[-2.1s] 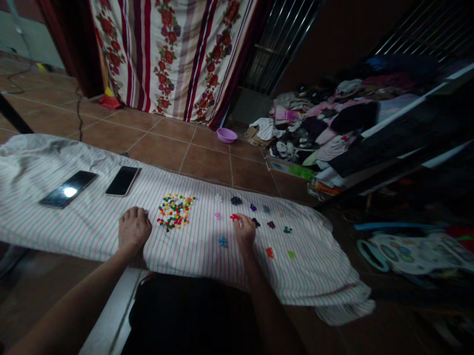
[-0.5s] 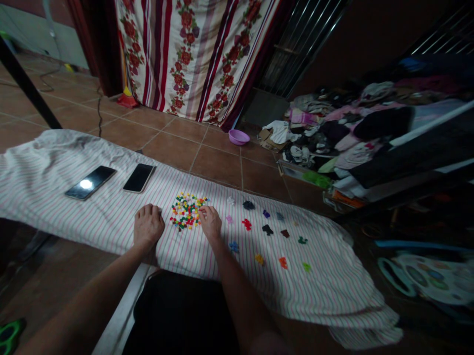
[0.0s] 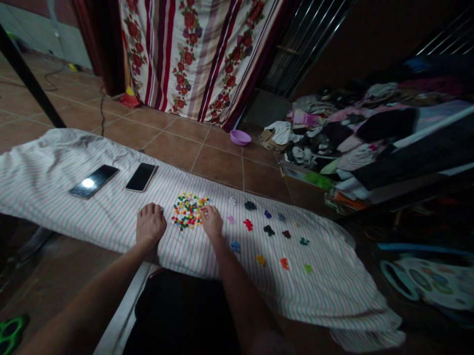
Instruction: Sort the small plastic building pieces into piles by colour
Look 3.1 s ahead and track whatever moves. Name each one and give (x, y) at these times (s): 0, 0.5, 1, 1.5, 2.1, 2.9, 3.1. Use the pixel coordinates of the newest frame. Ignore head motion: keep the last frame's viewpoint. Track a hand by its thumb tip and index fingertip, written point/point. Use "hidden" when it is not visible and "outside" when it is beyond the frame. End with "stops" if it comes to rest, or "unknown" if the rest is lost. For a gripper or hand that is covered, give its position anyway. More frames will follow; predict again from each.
small red plastic piece: (201, 210) (204, 210) (207, 211) (216, 212) (233, 219) (259, 231) (258, 232)
right hand: (202, 211)/(201, 211) (206, 211)/(204, 209) (208, 215)/(203, 210) (216, 215)/(213, 213) (232, 221)/(232, 216) (260, 234)/(258, 227) (260, 234)/(258, 229)

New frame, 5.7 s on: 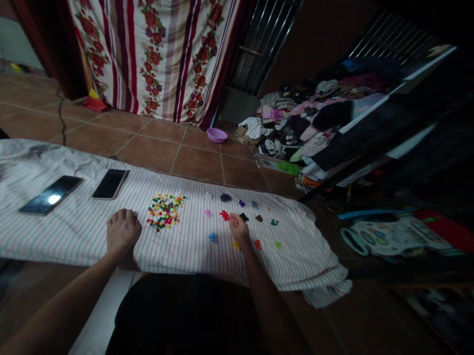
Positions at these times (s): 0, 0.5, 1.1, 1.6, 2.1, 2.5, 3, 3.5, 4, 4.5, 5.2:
small orange plastic piece: hidden hidden hidden (178, 220) (182, 218) (183, 220) (197, 222) (217, 227) (257, 242) stops
right hand: (231, 222)/(229, 216) (232, 221)/(229, 216) (187, 223)/(181, 218) (180, 222)/(177, 220) (183, 222)/(180, 218) (183, 223)/(180, 220) (199, 226)/(196, 222) (218, 231)/(215, 226) (260, 244)/(257, 240) (263, 247)/(259, 240) (257, 246)/(255, 242)

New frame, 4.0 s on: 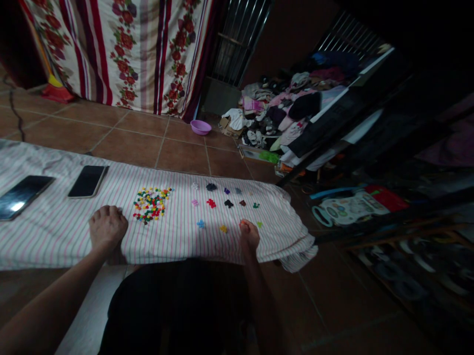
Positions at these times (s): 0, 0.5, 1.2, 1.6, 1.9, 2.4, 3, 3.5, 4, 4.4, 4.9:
right hand: (245, 225)/(242, 222) (247, 228)/(244, 222) (242, 227)/(240, 224) (241, 226)/(239, 222) (241, 225)/(239, 220) (241, 222)/(240, 220) (193, 217)/(189, 214) (164, 216)/(159, 211) (162, 215)/(161, 214) (166, 214)/(162, 212) (168, 214)/(166, 211)

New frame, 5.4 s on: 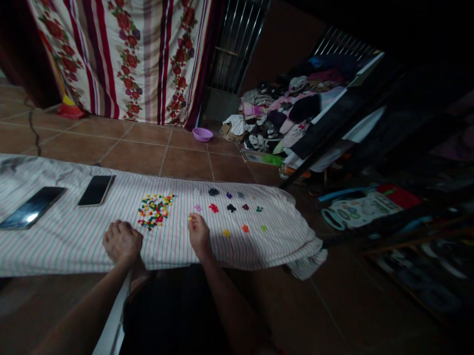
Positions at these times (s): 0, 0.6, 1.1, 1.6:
small yellow plastic piece: (190, 218) (227, 225) (225, 232) (223, 231)
right hand: (191, 222)/(189, 216) (230, 227)/(225, 223) (229, 232)/(223, 228) (224, 233)/(221, 229)

